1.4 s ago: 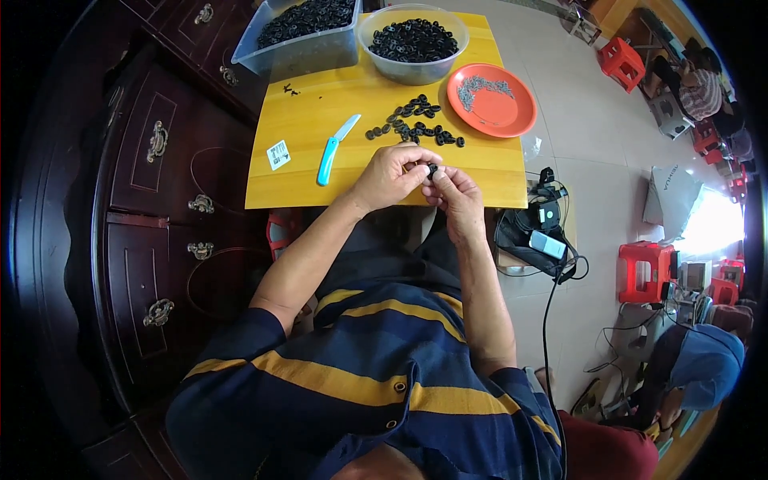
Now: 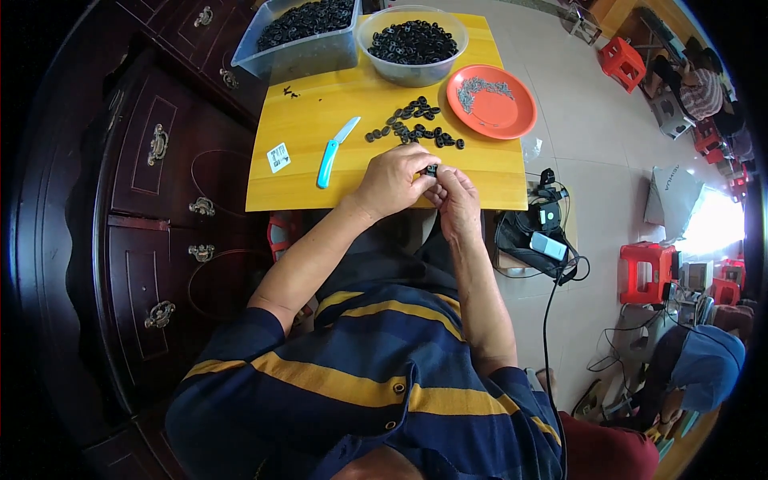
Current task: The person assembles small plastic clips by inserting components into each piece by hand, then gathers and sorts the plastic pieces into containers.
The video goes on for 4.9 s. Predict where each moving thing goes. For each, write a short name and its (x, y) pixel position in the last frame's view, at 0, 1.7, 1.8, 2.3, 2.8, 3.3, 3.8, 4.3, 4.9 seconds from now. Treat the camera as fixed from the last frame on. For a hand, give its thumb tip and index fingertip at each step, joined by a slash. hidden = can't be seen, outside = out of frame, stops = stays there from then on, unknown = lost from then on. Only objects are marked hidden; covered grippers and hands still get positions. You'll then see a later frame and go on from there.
black plastic clip: (431, 172) (445, 159) (446, 158) hidden hidden hidden hidden hidden hidden
left hand: (433, 177)/(435, 161) (446, 163)/(451, 150) (446, 165)/(451, 152) (369, 114)/(373, 112) (436, 102)/(437, 99) (492, 128)/(491, 125) (491, 111)/(489, 109) (375, 175)/(375, 172) (377, 172)/(376, 170)
right hand: (443, 169)/(435, 170) (458, 156)/(451, 160) (459, 156)/(451, 161) (458, 160)/(458, 163) (475, 161)/(479, 156) (468, 162)/(472, 158) (471, 161)/(474, 157) (447, 145)/(446, 136) (424, 140)/(424, 134)

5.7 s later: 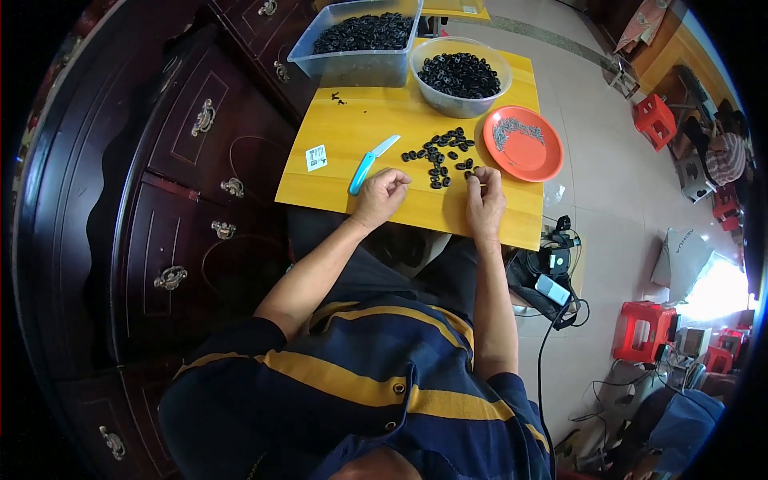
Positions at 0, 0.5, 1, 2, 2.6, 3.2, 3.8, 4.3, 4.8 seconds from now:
black plastic clip shell: (469, 174) (468, 173) (467, 177) (466, 182) (466, 179) (478, 183) (475, 182) (477, 183) (485, 174)
black plastic clip insert: hidden hidden hidden hidden hidden hidden (448, 167) (456, 169) (469, 216)
tiny metal spring: hidden (408, 180) (436, 175) (465, 165) (470, 168) hidden hidden hidden hidden
left hand: (404, 187)/(405, 182) (403, 183)/(403, 179) (429, 178)/(432, 176) (460, 172)/(462, 165) (460, 177)/(466, 166) (436, 164)/(441, 160) (445, 167)/(449, 164) (452, 171)/(449, 167) (467, 217)/(474, 211)
right hand: (472, 177)/(476, 174) (468, 177)/(469, 170) (470, 180)/(470, 174) (468, 183)/(472, 178) (467, 182)/(471, 178) (481, 183)/(485, 179) (478, 185)/(482, 180) (479, 185)/(483, 180) (487, 178)/(488, 173)

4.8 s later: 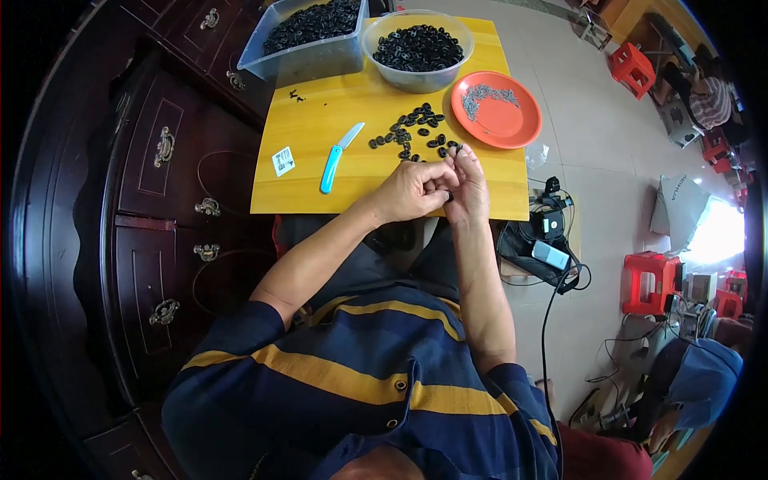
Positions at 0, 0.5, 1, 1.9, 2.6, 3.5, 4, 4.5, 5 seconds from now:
black plastic clip shell: (460, 148) (460, 148) (457, 151) (431, 177) (426, 176) (430, 173) (426, 173) (423, 174) (431, 177)
black plastic clip insert: (449, 196) (449, 199) (444, 201) (419, 169) (422, 172) (424, 174) (422, 171) (420, 173) hidden
left hand: (446, 196)/(454, 189) (443, 200)/(452, 193) (440, 204)/(450, 197) (416, 178)/(422, 166) (418, 176)/(429, 165) (430, 181)/(432, 164) (424, 178)/(426, 165) (421, 178)/(423, 167) (427, 182)/(430, 170)
right hand: (463, 152)/(463, 147) (464, 154)/(460, 147) (458, 158)/(457, 151) (434, 178)/(436, 168) (431, 176)/(428, 170) (441, 171)/(434, 173) (436, 171)/(429, 175) (432, 171)/(425, 174) (439, 172)/(434, 178)

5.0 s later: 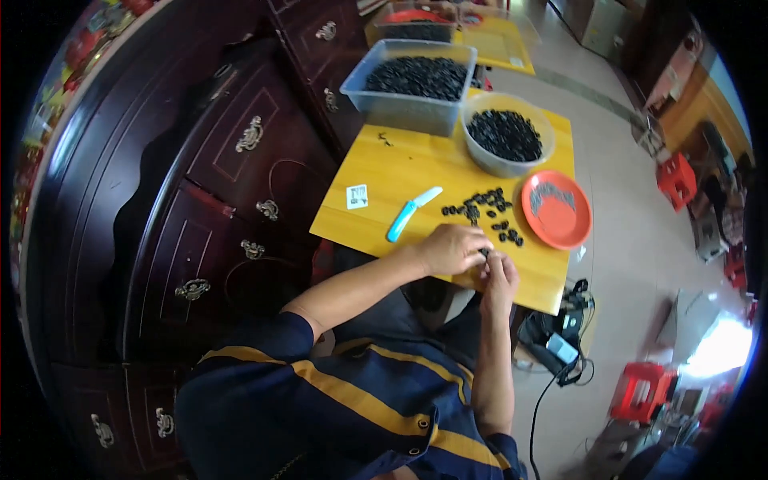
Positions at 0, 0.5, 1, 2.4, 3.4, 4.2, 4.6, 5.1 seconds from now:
left hand: (481, 257)/(486, 247) (430, 167)/(434, 162) (444, 212)/(446, 207) (460, 229)/(457, 227) (529, 211)/(525, 209) (528, 212)/(524, 207) (532, 215)/(530, 214) (498, 253)/(494, 252)
right hand: (493, 250)/(486, 254) (490, 250)/(486, 254) (488, 251)/(484, 254) (486, 247)/(482, 248) (493, 251)/(490, 255) (490, 252)/(489, 252) (502, 247)/(500, 247) (505, 256)/(495, 256)

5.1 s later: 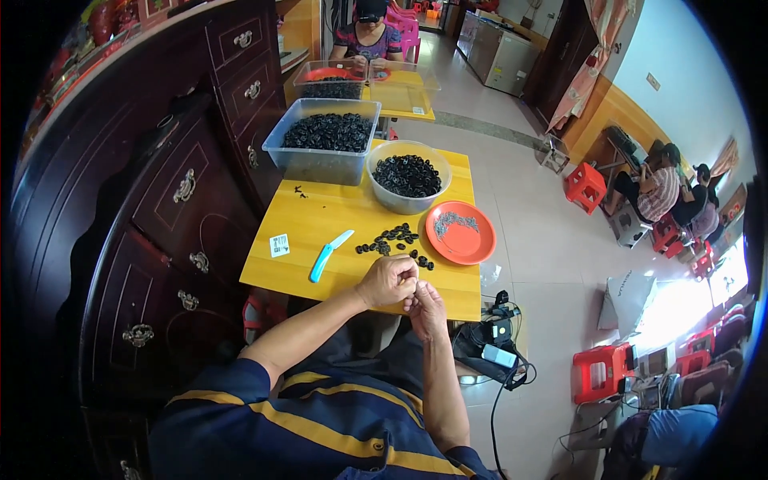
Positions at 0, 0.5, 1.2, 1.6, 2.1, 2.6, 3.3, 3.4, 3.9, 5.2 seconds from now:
left hand: (414, 279)/(410, 279) (398, 289)/(397, 286) (385, 286)/(383, 285) (384, 287)/(381, 285) (383, 286)/(380, 289) (379, 281)/(376, 285) (376, 285)/(374, 287) (377, 285)/(375, 287) (381, 286)/(379, 288) (388, 278)/(387, 279)
right hand: (421, 282)/(413, 284) (410, 286)/(406, 290) (393, 286)/(392, 291) (393, 285)/(391, 292) (389, 289)/(390, 294) (419, 267)/(421, 271) (457, 239)/(459, 241) (461, 236)/(461, 238) (420, 272)/(419, 275) (401, 281)/(400, 276)

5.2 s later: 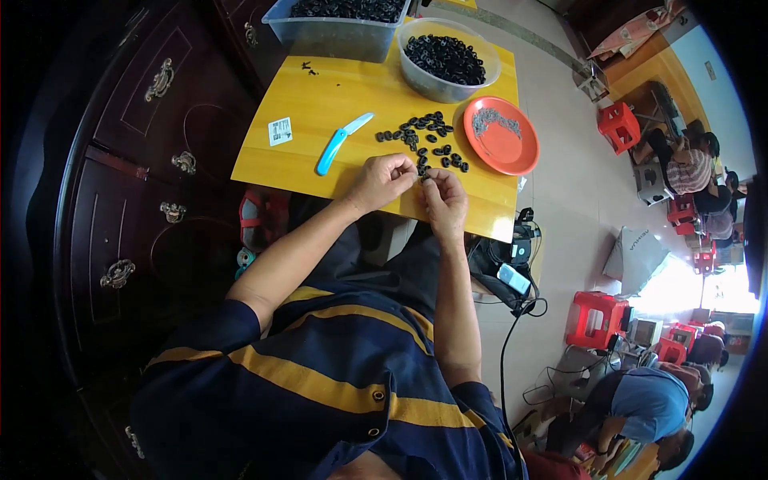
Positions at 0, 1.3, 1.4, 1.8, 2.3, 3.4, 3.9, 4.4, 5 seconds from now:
black plastic clip shell: (424, 178) (422, 181) (425, 179) (437, 180) (441, 181) (435, 182) stops
left hand: (413, 176)/(411, 176) (414, 179)/(415, 177) (413, 178)/(415, 172) (413, 175)/(419, 158) (418, 176)/(423, 165) stops
right hand: (428, 181)/(427, 174) (425, 184)/(426, 178) (429, 183)/(430, 176) (442, 179)/(444, 173) (446, 181)/(448, 174) (442, 182)/(444, 177) stops

